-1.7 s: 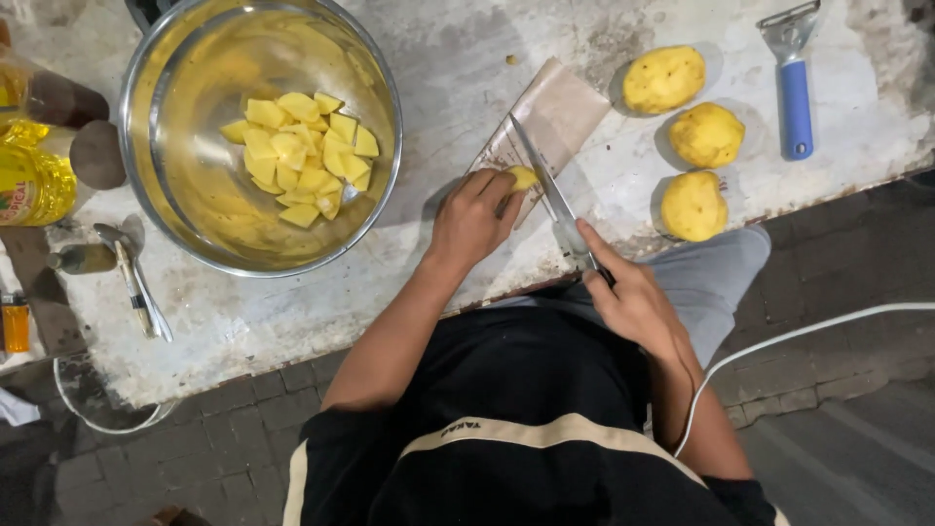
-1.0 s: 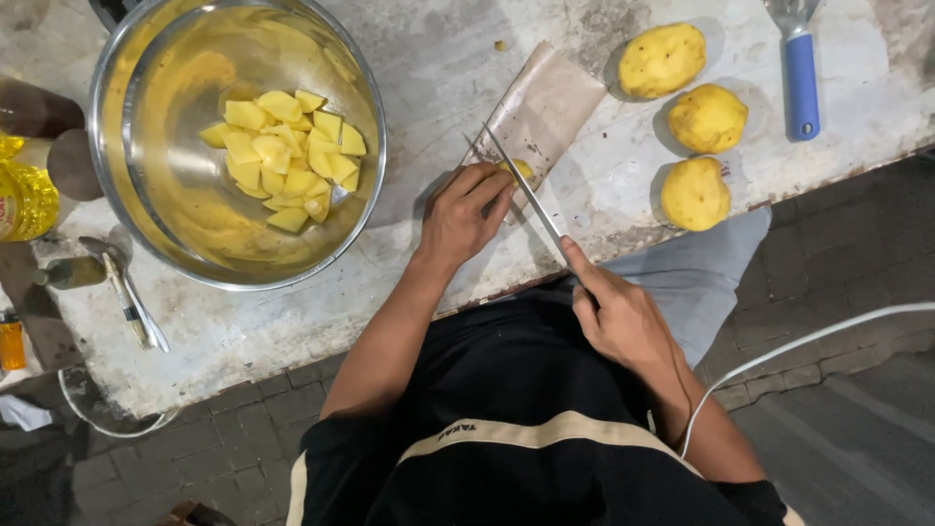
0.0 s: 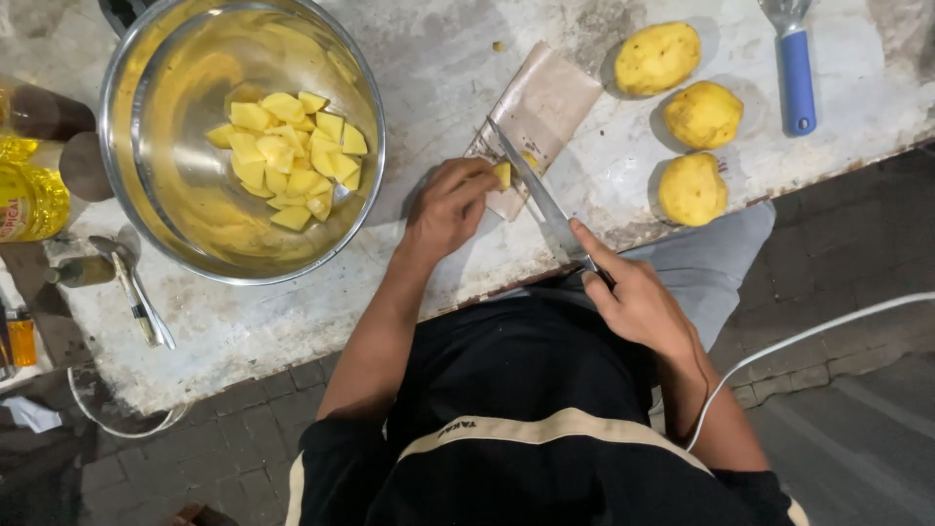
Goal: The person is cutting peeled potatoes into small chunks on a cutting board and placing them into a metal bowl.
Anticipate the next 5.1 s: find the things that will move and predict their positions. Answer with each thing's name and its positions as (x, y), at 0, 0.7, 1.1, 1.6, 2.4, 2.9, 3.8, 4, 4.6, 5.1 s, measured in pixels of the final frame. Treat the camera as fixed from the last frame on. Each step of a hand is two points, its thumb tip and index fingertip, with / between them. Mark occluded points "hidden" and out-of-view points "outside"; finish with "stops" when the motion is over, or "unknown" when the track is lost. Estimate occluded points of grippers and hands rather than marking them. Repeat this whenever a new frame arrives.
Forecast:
kitchen knife: (552, 212) (550, 232) (553, 241) (548, 235) (562, 255) (548, 245) (541, 245) (545, 244) (562, 251) (541, 247)
small potato wedge: (504, 174) (518, 164) stops
left hand: (482, 186)/(499, 183) (512, 189)/(516, 182) (510, 189)/(516, 182) (509, 189)/(516, 181) (515, 199)/(525, 203) (393, 198)/(376, 173) (498, 190)/(505, 182) (496, 192)/(502, 175) (485, 208)/(502, 197) (475, 209)/(476, 202)
right hand: (590, 280)/(568, 220) (586, 309)/(567, 258) (585, 311)/(564, 255) (576, 306)/(565, 252) (601, 329)/(579, 276) (587, 320)/(572, 269) (572, 318)/(554, 262) (577, 316)/(562, 260) (597, 317)/(575, 274) (579, 318)/(562, 271)

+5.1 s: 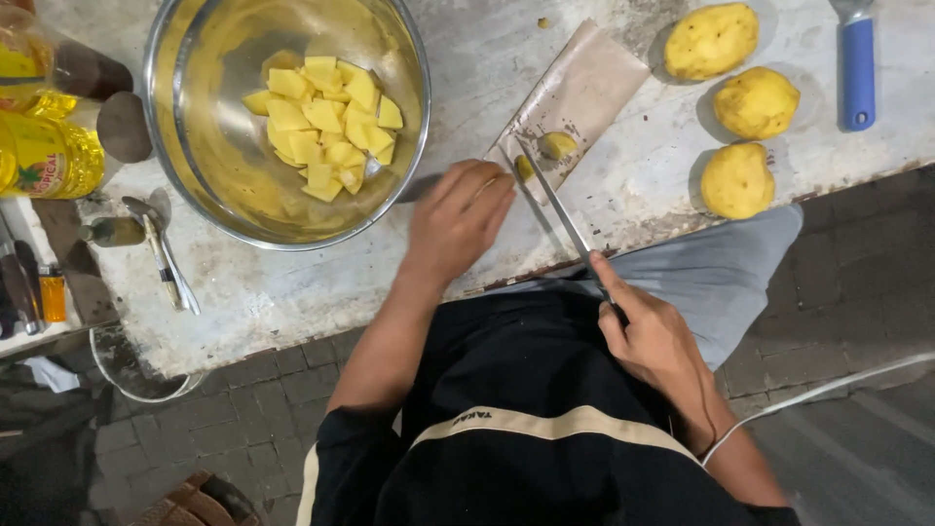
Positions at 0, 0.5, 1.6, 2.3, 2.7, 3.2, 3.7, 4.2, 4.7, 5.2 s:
kitchen knife: (574, 234) (575, 235) (566, 234) (587, 244) (640, 227) (608, 231) (596, 223) stops
small potato wedge: (558, 145) (558, 145) (558, 145) (558, 145) (558, 145) (559, 159) (551, 162) (554, 157) stops
left hand: (513, 189)/(515, 181) (529, 181)/(531, 170) (529, 176)/(532, 167) (520, 170)/(529, 170) (363, 138)/(298, 108) (555, 167)/(565, 153) (551, 169)/(556, 156) (550, 171)/(559, 166) (553, 167)/(560, 162) (548, 174)/(555, 165)
right hand: (609, 309)/(596, 259) (615, 311)/(595, 260) (598, 310)/(583, 253) (632, 315)/(610, 265) (656, 298)/(655, 238) (631, 309)/(626, 253) (622, 298)/(614, 241) (617, 296)/(603, 248) (611, 292)/(597, 238) (621, 294)/(606, 240)

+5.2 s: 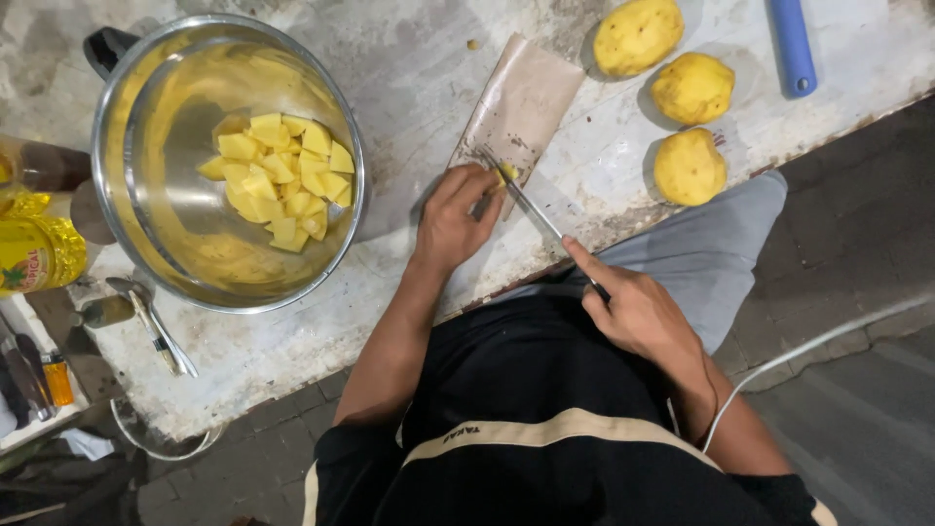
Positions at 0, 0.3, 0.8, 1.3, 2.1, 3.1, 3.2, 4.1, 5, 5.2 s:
kitchen knife: (549, 225) (567, 240) (542, 232) (538, 234) (533, 228) (607, 208) (603, 212) (537, 231) (532, 236) (528, 234)
small potato wedge: (505, 172) (497, 178) (480, 190) (490, 180) (494, 174) (524, 172) (520, 174) (474, 196) (482, 181) (485, 182)
left hand: (498, 189)/(501, 180) (508, 187)/(520, 181) (350, 182)/(317, 161) (494, 193)/(497, 185) (492, 183)/(496, 178) (524, 179)/(528, 144) (521, 171)/(527, 144) (477, 213)/(479, 201) (490, 193)/(493, 186) (489, 191)/(493, 185)
right hand: (591, 295)/(569, 243) (604, 295)/(572, 258) (580, 303)/(562, 254) (571, 305)/(549, 258) (571, 305)/(550, 249) (625, 278)/(622, 217) (619, 283)/(618, 221) (568, 304)/(552, 253) (569, 306)/(544, 255) (564, 309)/(541, 256)

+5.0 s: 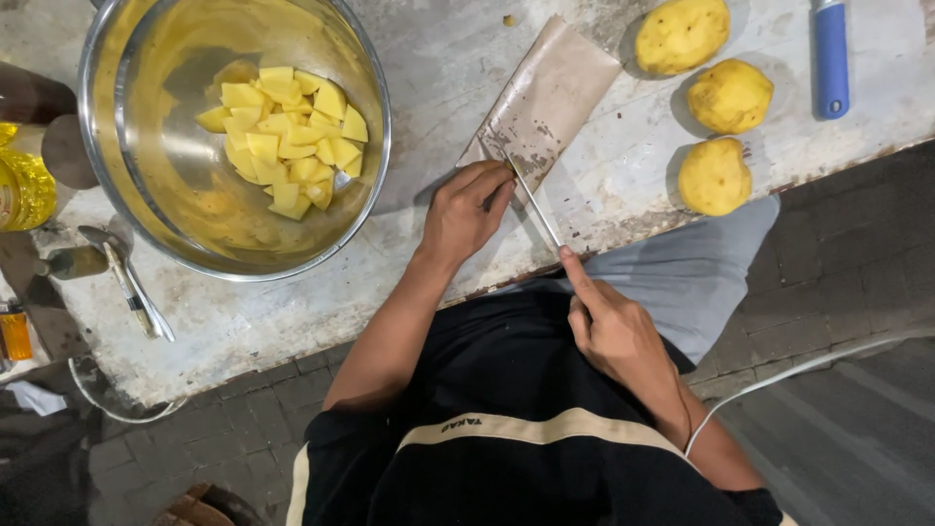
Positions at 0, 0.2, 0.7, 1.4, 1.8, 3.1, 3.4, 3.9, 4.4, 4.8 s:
kitchen knife: (549, 229) (545, 227) (547, 226) (602, 264) (564, 245) (564, 239) (573, 242) (658, 256) (739, 194) (783, 232)
small potato wedge: (510, 167) (513, 169) (510, 163) (510, 171) (512, 168) (516, 165) (519, 165) (510, 194) hidden hidden
left hand: (511, 180)/(516, 173) (511, 178)/(516, 172) (507, 183)/(540, 165) (506, 189)/(513, 164) (506, 187)/(507, 180) (506, 177)/(514, 154) (513, 179)/(527, 184) (495, 200)/(515, 204) (443, 164)/(415, 146) (674, 108)/(729, 37)
right hand: (579, 305)/(560, 250) (573, 307)/(556, 250) (581, 302)/(562, 246) (636, 340)/(623, 290) (608, 313)/(585, 263) (609, 309)/(584, 252) (619, 312)/(594, 257) (683, 317)/(681, 267) (717, 269)/(767, 221) (741, 299)/(803, 259)

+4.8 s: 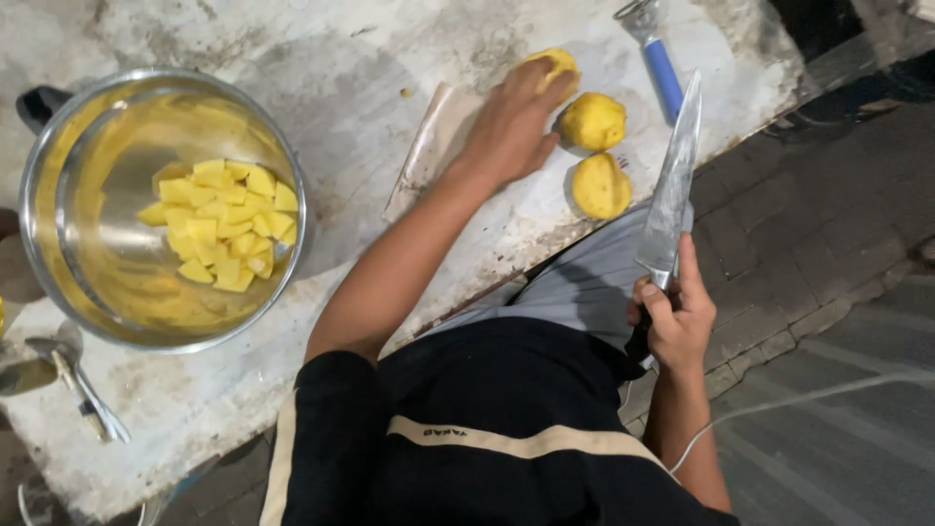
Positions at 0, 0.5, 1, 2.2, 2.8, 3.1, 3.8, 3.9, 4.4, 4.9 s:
kitchen knife: (666, 219) (657, 218) (523, 210) (525, 192) (512, 146) (509, 178) (482, 234) (479, 237) (473, 236) (458, 220)
thin pinkish cutting board: (435, 153) (435, 153) (435, 153) (435, 153) (464, 216) (465, 185) stops
oval peeled potato: (549, 73) (532, 81) (438, 180) (459, 175) (459, 252) (446, 221) (440, 207) (441, 206) (439, 202) (434, 193)
left hand: (552, 137)/(573, 77) (535, 122)/(549, 49) (451, 223)/(432, 144) (466, 210)/(456, 143) (455, 282)/(484, 224) (459, 254)/(450, 191) (449, 238)/(432, 196) (448, 230)/(435, 200) (445, 225)/(434, 198) (442, 217)/(431, 193)
right hand: (650, 284)/(689, 238) (642, 287)/(680, 242) (547, 275)/(547, 223) (539, 260)/(546, 210) (517, 200)/(518, 168) (524, 236)/(525, 201) (513, 296)/(499, 244) (513, 300)/(498, 252) (514, 297)/(490, 250) (502, 284)/(471, 237)

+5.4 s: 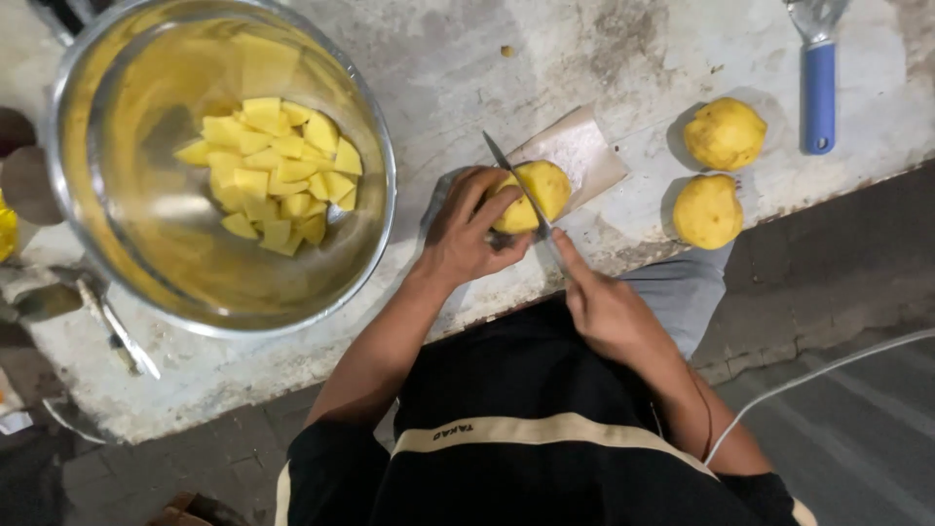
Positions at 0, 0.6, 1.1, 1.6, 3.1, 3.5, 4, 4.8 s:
kitchen knife: (541, 221) (576, 247) (551, 266) (545, 270) (529, 255) (594, 286) (570, 274) (566, 267)
oval peeled potato: (527, 197) (508, 227) (509, 228) (507, 219) (509, 231) (506, 243) stops
left hand: (531, 227)/(521, 193) (505, 250)/(521, 211) (513, 247)/(507, 231) (514, 240)/(505, 229) (518, 255)/(514, 236) (515, 270)/(490, 177) (531, 256)/(509, 221) (542, 270)/(495, 213)
right hand: (573, 293)/(556, 230) (604, 314)/(591, 250) (590, 340)/(570, 285) (590, 341)/(561, 287) (569, 323)/(544, 265) (626, 359)/(616, 295) (604, 349)/(588, 293) (599, 335)/(583, 285)

